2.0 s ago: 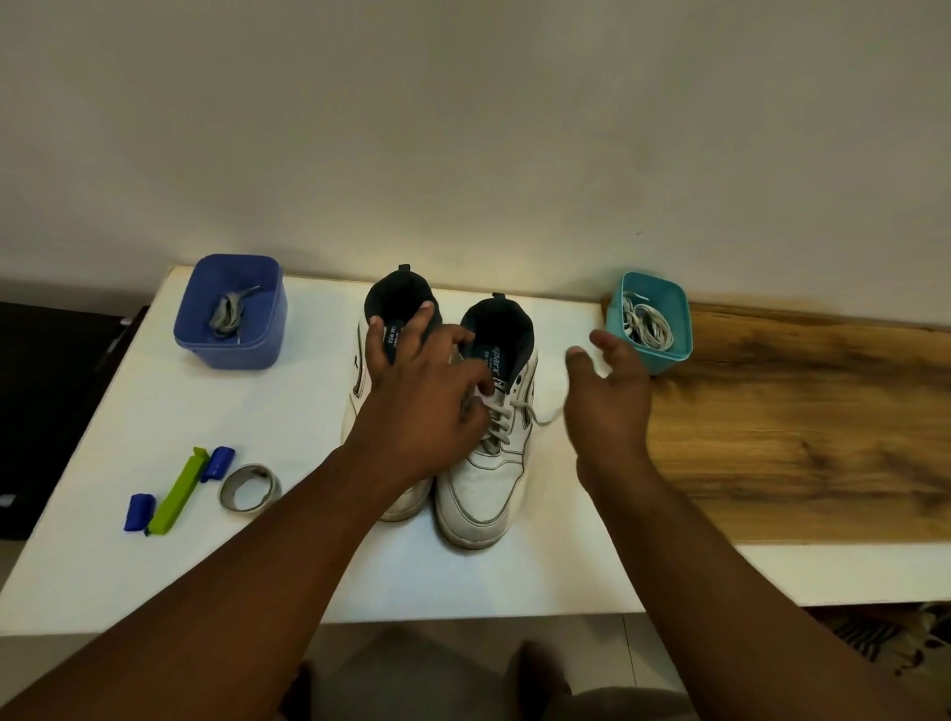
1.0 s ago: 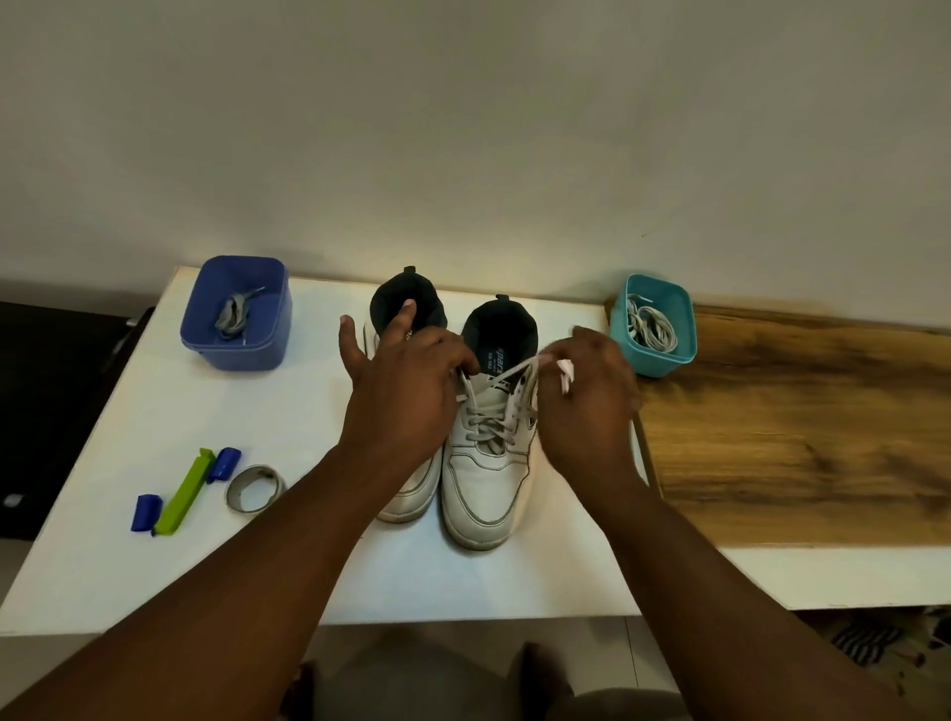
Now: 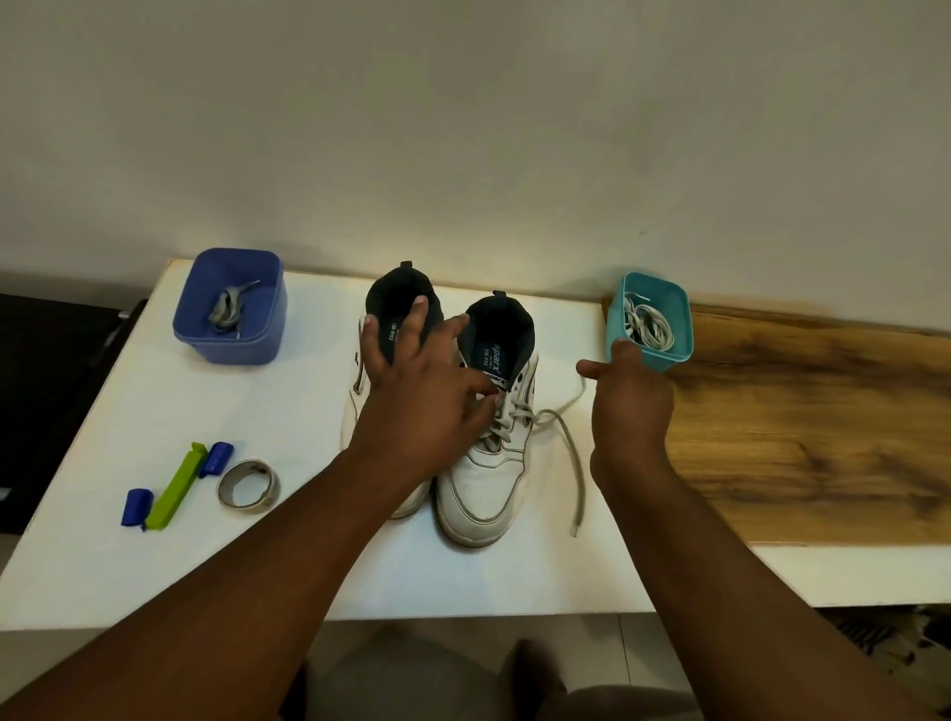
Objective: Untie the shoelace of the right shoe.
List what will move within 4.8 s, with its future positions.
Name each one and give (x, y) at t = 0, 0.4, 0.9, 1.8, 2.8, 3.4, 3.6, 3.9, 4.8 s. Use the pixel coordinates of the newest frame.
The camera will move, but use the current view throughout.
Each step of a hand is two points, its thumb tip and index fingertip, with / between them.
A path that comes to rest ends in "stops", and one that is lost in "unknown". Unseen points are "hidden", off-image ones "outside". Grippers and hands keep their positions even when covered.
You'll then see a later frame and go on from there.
off-white flat shoelace: (505, 416) (491, 421) (485, 418) (487, 417) (504, 424) (498, 424) (484, 415) (494, 423) (480, 419)
left hand: (497, 396)/(487, 394) (461, 366)/(461, 362) (424, 332)/(426, 329) (474, 367)/(473, 361) (497, 407)/(487, 406) (478, 376)/(476, 369) (431, 341)/(434, 320) (484, 383)/(480, 374) (397, 339)/(371, 333)
right hand: (615, 347)/(585, 362) (536, 386)/(507, 367) (542, 375)/(510, 364) (541, 373)/(509, 363) (536, 394)/(511, 379) (539, 389)/(516, 380) (541, 386)/(514, 375) (536, 384)/(510, 373) (504, 388)/(497, 374)

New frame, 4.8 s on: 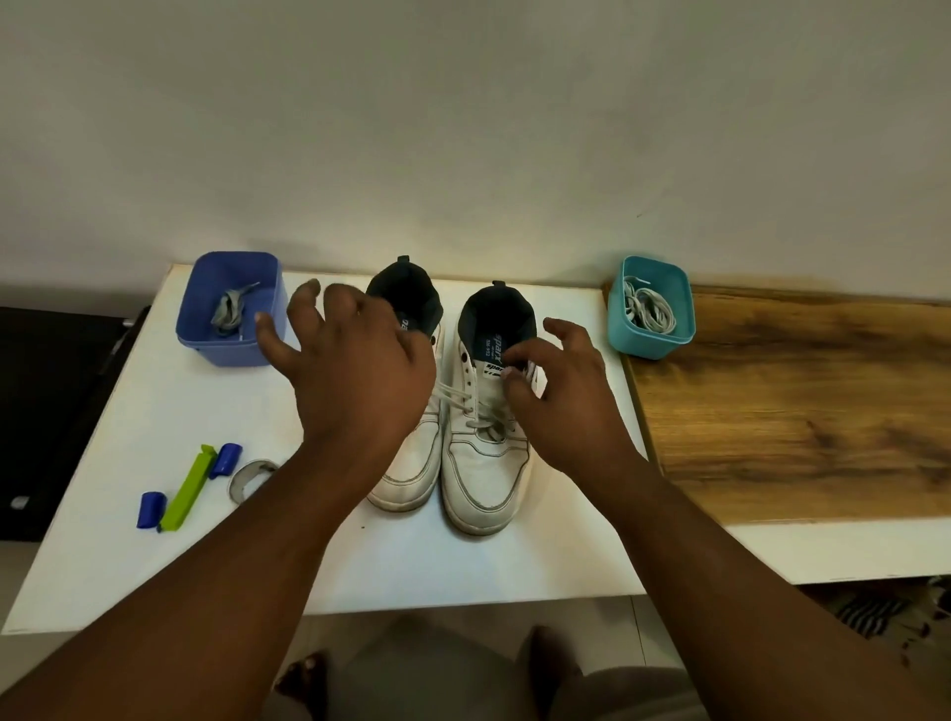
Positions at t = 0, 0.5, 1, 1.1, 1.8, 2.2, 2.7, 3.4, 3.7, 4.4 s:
off-white flat shoelace: (483, 409) (489, 412) (489, 411) (496, 409) (514, 410) (515, 412) (477, 421) (502, 419) (477, 417) (486, 415)
left hand: (397, 333)/(371, 328) (451, 371)/(470, 358) (441, 363)/(468, 348) (444, 364)/(469, 351) (452, 359)/(470, 349) (478, 365)/(468, 358) (466, 366)/(472, 355) (485, 390)/(491, 381) (439, 373)/(481, 339) (437, 369)/(468, 358)
right hand: (506, 377)/(498, 363) (545, 368)/(550, 367) (546, 362)/(541, 359) (598, 345)/(589, 347) (641, 327)/(632, 315) (610, 324)/(618, 313) (497, 395)/(490, 395) (530, 376)/(510, 355) (488, 406)/(482, 394) (531, 377)/(527, 375)

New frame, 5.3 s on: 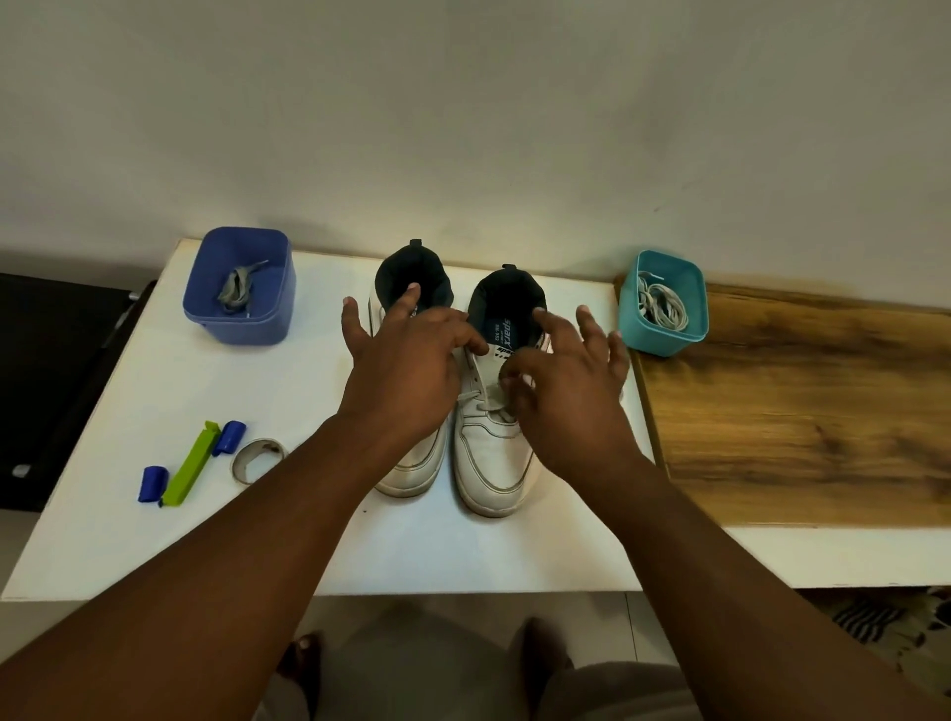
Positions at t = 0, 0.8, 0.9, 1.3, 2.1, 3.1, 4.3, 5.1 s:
off-white flat shoelace: (489, 404) (511, 408) (531, 404) (548, 412) (534, 423) (523, 411) (489, 407) (511, 397)
left hand: (447, 348)/(480, 342) (451, 347)/(479, 342) (456, 349)/(480, 343) (518, 394)/(505, 388) (468, 340)/(456, 330) (463, 330)/(456, 323) (465, 372)/(494, 358) (468, 362)/(479, 359)
right hand: (511, 383)/(502, 379) (538, 371)/(533, 364) (582, 361)/(584, 356) (577, 360)/(559, 332) (547, 371)/(521, 369) (550, 373)/(518, 368) (512, 388)/(512, 397) (526, 381)/(525, 369)

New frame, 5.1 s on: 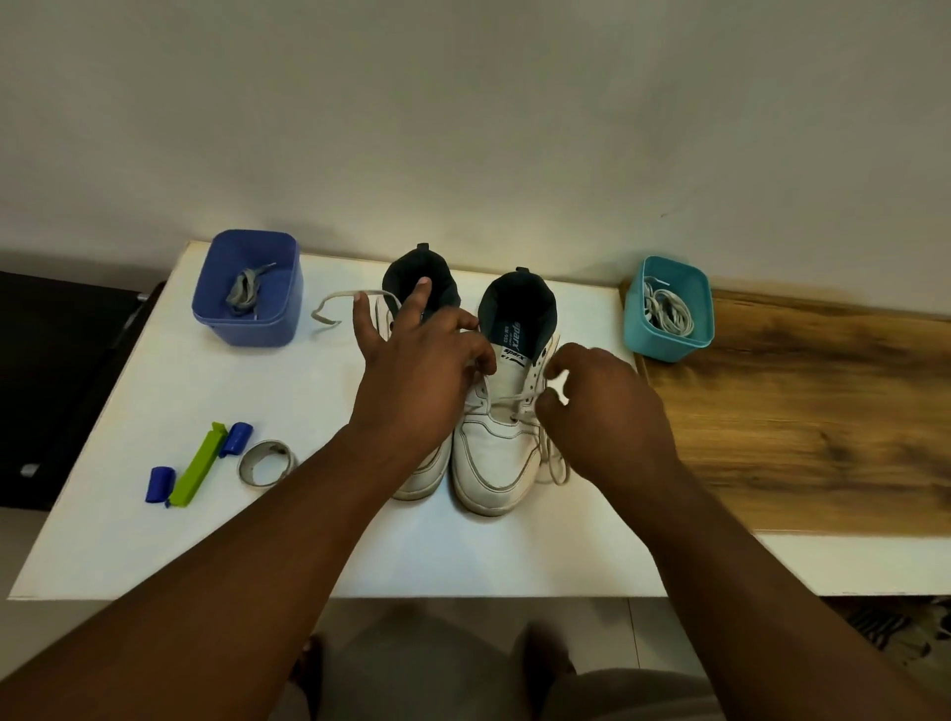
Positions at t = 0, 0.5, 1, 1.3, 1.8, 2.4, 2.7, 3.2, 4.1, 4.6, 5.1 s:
off-white flat shoelace: (517, 401) (481, 406) (531, 412) (502, 408) (484, 411) (494, 408) (486, 408) (545, 429) (526, 407) (533, 435) (541, 424)
left hand: (474, 366)/(485, 363) (475, 363)/(486, 360) (478, 362)/(485, 361) (476, 359)/(486, 356) (474, 359)/(485, 357) (474, 359)/(485, 359) (473, 360)/(486, 360) (550, 374)/(551, 324) (493, 340)/(516, 293) (501, 358)/(499, 375) (494, 347)/(495, 347)
right hand: (532, 385)/(531, 373) (492, 397)/(484, 399) (554, 374)/(554, 349) (531, 383)/(528, 380) (515, 390)/(510, 386) (531, 381)/(521, 374) (505, 398)/(499, 392) (570, 303)/(563, 288) (517, 341)/(512, 337) (526, 408)/(532, 412) (532, 379)/(546, 385)

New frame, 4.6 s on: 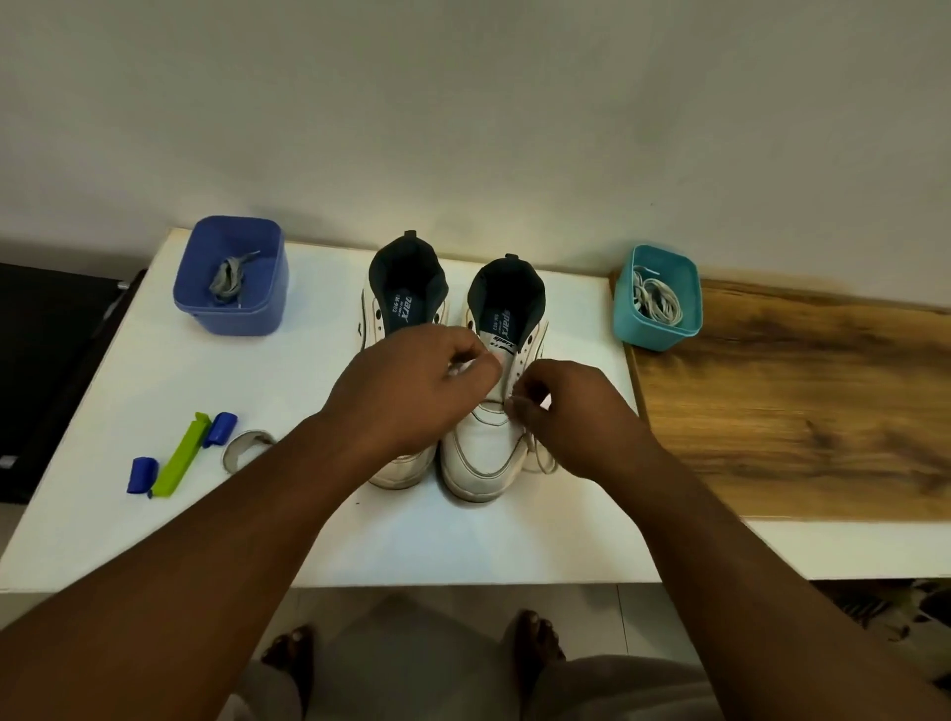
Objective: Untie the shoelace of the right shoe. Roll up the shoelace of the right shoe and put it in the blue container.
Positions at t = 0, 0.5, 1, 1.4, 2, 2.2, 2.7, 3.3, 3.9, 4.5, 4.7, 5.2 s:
off-white flat shoelace: (520, 424) (529, 413) (534, 373) (552, 355) (544, 373) (552, 377) (512, 367) (453, 355) (516, 332) hidden hidden hidden
left hand: (488, 346)/(486, 364) (481, 336)/(483, 335) (510, 365)/(511, 343) (531, 343)/(537, 318) (542, 310)/(555, 274) (532, 350)/(527, 285) (494, 268)/(511, 265) (436, 246)/(461, 260) (331, 251)/(325, 123) unknown
right hand: (515, 397)/(520, 401) (520, 368)/(533, 374) (568, 297)/(562, 322) (633, 270)/(618, 287) (512, 389)/(511, 390) (554, 309)/(547, 302) (511, 368)/(514, 344) (449, 431)/(449, 395) (556, 357)/(560, 369) unknown

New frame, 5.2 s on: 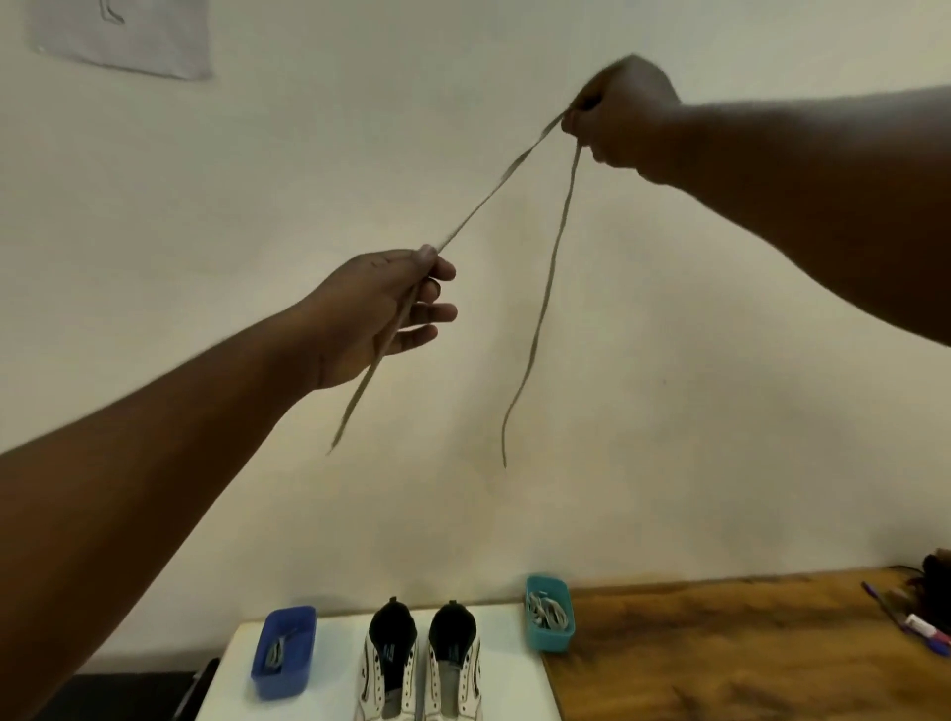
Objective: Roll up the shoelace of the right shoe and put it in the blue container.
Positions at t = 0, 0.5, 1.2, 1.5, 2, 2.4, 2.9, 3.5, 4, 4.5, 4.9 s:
off-white flat shoelace: (562, 119) (466, 374) (447, 375) (470, 383) (507, 331) (493, 375) (443, 293) (417, 311) (436, 323) (428, 355) (407, 334)
left hand: (431, 252)/(451, 279) (446, 210)/(472, 207) (431, 216)/(457, 193) (403, 203)/(418, 163) (424, 286)/(457, 280) (411, 247)/(449, 239) (432, 303)/(469, 306) (408, 285)/(444, 283) (422, 293)/(462, 285) (418, 345)/(454, 344) (393, 311)/(431, 301)
right hand: (572, 127)/(575, 132) (472, 260)/(445, 279) (451, 267)/(438, 280) (424, 291)/(410, 314) (446, 245)/(441, 255) (439, 310)/(433, 322) (462, 233)/(463, 249) (436, 378)/(449, 396) (466, 345)/(459, 360) (445, 268)/(434, 286) (447, 341)/(440, 358)

